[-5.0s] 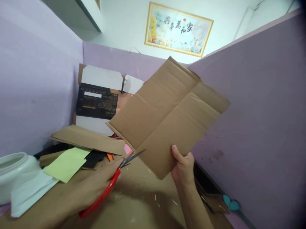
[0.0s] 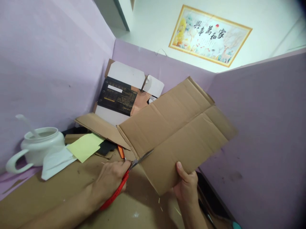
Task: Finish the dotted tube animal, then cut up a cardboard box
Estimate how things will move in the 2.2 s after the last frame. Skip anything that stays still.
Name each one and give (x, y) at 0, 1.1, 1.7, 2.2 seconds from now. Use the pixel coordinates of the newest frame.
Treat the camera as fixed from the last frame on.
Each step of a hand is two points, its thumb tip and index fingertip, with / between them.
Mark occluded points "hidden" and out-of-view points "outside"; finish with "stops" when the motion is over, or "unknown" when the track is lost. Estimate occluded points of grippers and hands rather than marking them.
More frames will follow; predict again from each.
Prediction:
large creased brown cardboard sheet: (175, 132) (168, 134) (172, 136) (171, 135)
left hand: (122, 174)/(128, 170) (120, 172)/(126, 169) (128, 167)/(128, 168) (122, 171)/(126, 173)
right hand: (178, 161)/(181, 154) (174, 163)/(177, 156) (175, 165)/(180, 157) (173, 165)/(176, 157)

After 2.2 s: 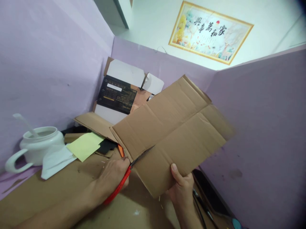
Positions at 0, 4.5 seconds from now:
red and yellow handled scissors: (130, 168) (125, 175)
large creased brown cardboard sheet: (171, 133) (167, 145)
left hand: (122, 169)/(126, 172) (134, 175)/(133, 169)
right hand: (173, 163)/(177, 156) (177, 167)/(181, 162)

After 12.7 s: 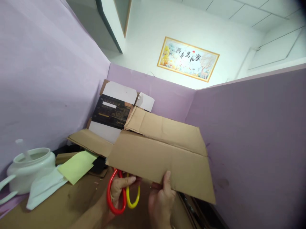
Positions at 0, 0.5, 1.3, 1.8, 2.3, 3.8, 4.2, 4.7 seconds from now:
red and yellow handled scissors: (122, 179) (95, 156) (97, 143) (112, 163) (128, 181) (129, 184) stops
large creased brown cardboard sheet: (163, 153) (148, 159) (146, 172) (191, 128) (191, 134) (180, 134) (179, 135) (179, 137)
left hand: (136, 176)/(133, 163) (109, 152)/(111, 143) (107, 140)/(108, 137) (121, 161)/(122, 154) (128, 186)/(136, 173) (125, 192)/(134, 185) (121, 193)/(132, 187) (121, 196)/(133, 186)

